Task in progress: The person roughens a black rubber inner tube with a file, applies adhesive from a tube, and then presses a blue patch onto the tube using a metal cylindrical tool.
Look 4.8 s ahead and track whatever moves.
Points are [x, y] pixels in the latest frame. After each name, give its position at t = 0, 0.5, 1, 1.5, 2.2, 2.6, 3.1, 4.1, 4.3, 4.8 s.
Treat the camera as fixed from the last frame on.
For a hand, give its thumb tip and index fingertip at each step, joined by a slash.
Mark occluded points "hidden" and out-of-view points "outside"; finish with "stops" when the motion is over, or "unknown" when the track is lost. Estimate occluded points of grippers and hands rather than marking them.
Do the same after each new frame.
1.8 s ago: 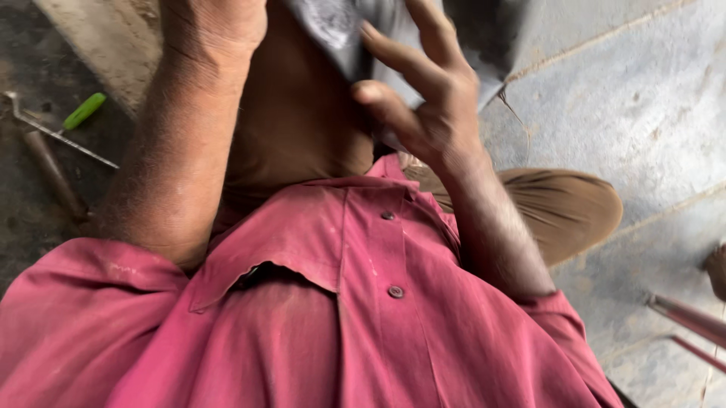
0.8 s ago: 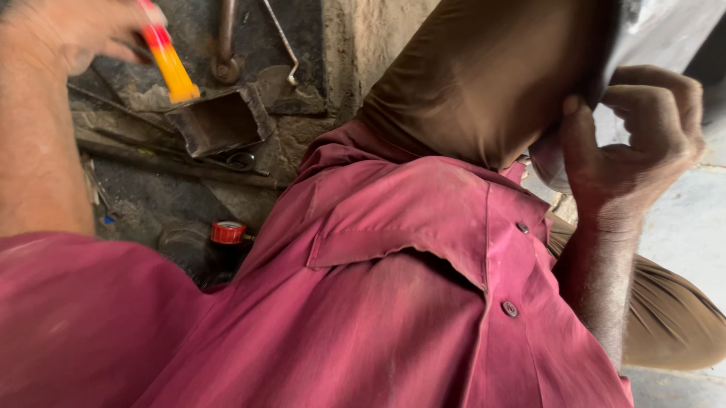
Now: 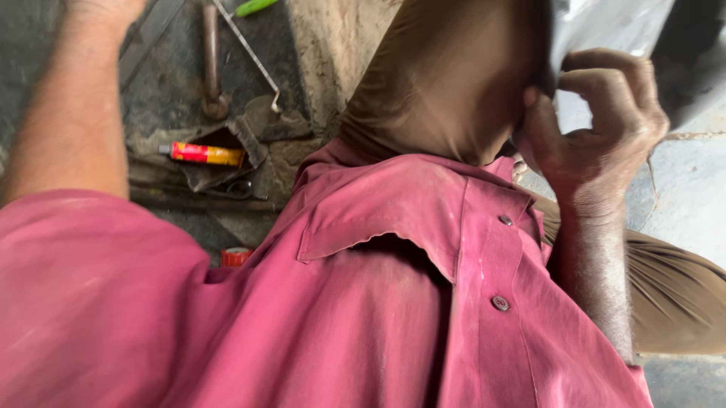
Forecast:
black rubber inner tube: [618, 32] [629, 27] [626, 25] [659, 35] [705, 169] stops
round blue-backed rubber patch: hidden hidden hidden hidden outside hidden hidden [692, 107] [690, 110] [683, 113]
left hand: [196, 43]/[178, 54] [202, 22]/[182, 31] [208, 16]/[188, 27] outside/[590, 9] [692, 89]/[656, 92] [587, 147]/[565, 132] [588, 149]/[569, 134] [685, 87]/[645, 107] [686, 90]/[648, 108] [683, 90]/[649, 113]
right hand: [546, 92]/[556, 80] [545, 97]/[556, 86] [543, 101]/[558, 92] [653, 45]/[628, 28] outside [526, 134]/[552, 79] [583, 132]/[602, 101] [696, 141]/[709, 112] [691, 138]/[700, 113] [679, 130]/[693, 112]

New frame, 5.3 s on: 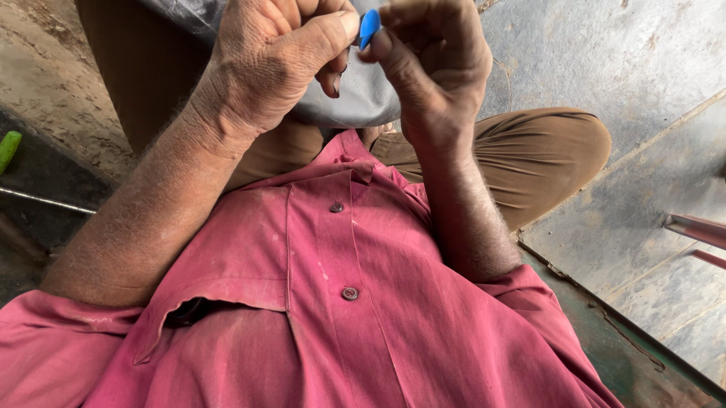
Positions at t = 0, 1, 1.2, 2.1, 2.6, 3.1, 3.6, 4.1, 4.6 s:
round blue-backed rubber patch: [369, 28] [369, 36] [371, 24] [369, 34] [369, 39] [374, 39] [372, 38] [371, 39] [395, 4]
blue backing film piece: hidden [376, 44] [406, 24] hidden hidden hidden hidden hidden hidden
blue backing film piece: hidden [368, 28] [371, 15] [368, 26] [370, 31] [413, 13] [411, 39] [410, 65] [408, 89]
left hand: [348, 19]/[346, 48] [350, 22]/[347, 48] [346, 18]/[348, 40] [353, 25]/[344, 47] [355, 33]/[343, 55] [353, 31]/[346, 49] [351, 29]/[343, 45] [351, 30]/[343, 45] [365, 15]/[355, 49]
right hand: [382, 40]/[396, 22] [389, 38]/[387, 39] [426, 15]/[419, 19] [390, 42]/[388, 26] [382, 42]/[374, 30] [430, 11]/[422, 10] [420, 33]/[426, 24] [385, 46]/[396, 39] [400, 26]/[411, 18]

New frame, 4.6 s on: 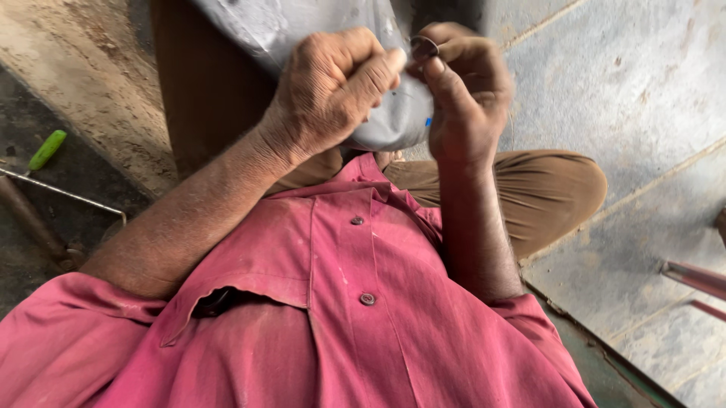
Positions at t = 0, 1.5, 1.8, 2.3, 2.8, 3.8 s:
black rubber inner tube: [329, 23] [329, 23] [302, 72] [316, 74] [320, 93] [306, 79]
round blue-backed rubber patch: [423, 49] [349, 11] [350, 16] [358, 15] [305, 56] [335, 24]
left hand: [399, 55]/[385, 84] [190, 28]/[197, 78] [287, 101]/[247, 69] [294, 93]/[264, 38] [288, 79]/[266, 38] [284, 80]/[254, 44]
right hand: [426, 67]/[436, 61] [373, 25]/[370, 27] [377, 23]/[367, 17] [387, 16]/[373, 10] [329, 63]/[333, 54] [359, 31]/[351, 36]

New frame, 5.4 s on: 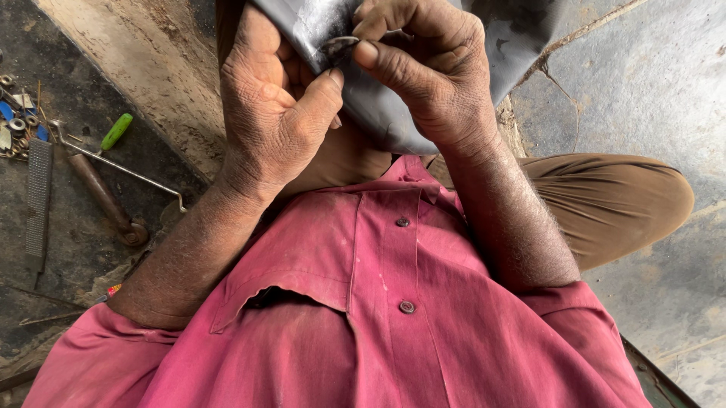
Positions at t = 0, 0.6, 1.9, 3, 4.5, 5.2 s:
black rubber inner tube: [363, 85] [365, 89] [390, 61] outside outside outside
round blue-backed rubber patch: [343, 44] [328, 36] hidden [351, 15] outside [390, 10]
metal cylindrical pipe tool: hidden hidden hidden [326, 6] [508, 38] [467, 36]
left hand: [338, 72]/[307, 2] [337, 74]/[317, 32] [101, 184]/[52, 190] [343, 57]/[327, 42] outside outside
right hand: [359, 54]/[370, 46] [355, 29]/[361, 13] outside [441, 68]/[394, 44] [485, 38]/[507, 5] [490, 39]/[439, 43]

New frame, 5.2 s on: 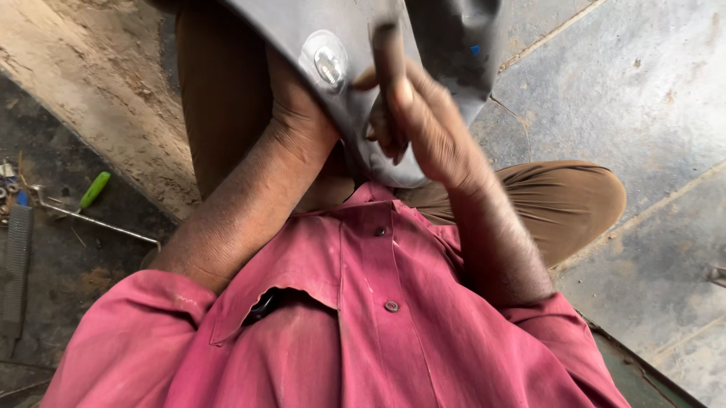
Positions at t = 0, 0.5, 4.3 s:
black rubber inner tube: [346, 51] [364, 52] hidden
round blue-backed rubber patch: [327, 63] [353, 28] hidden
metal cylindrical pipe tool: [389, 79] [390, 51] [383, 137]
right hand: [404, 82]/[371, 86] [352, 93]/[373, 59] [350, 157]/[368, 107]

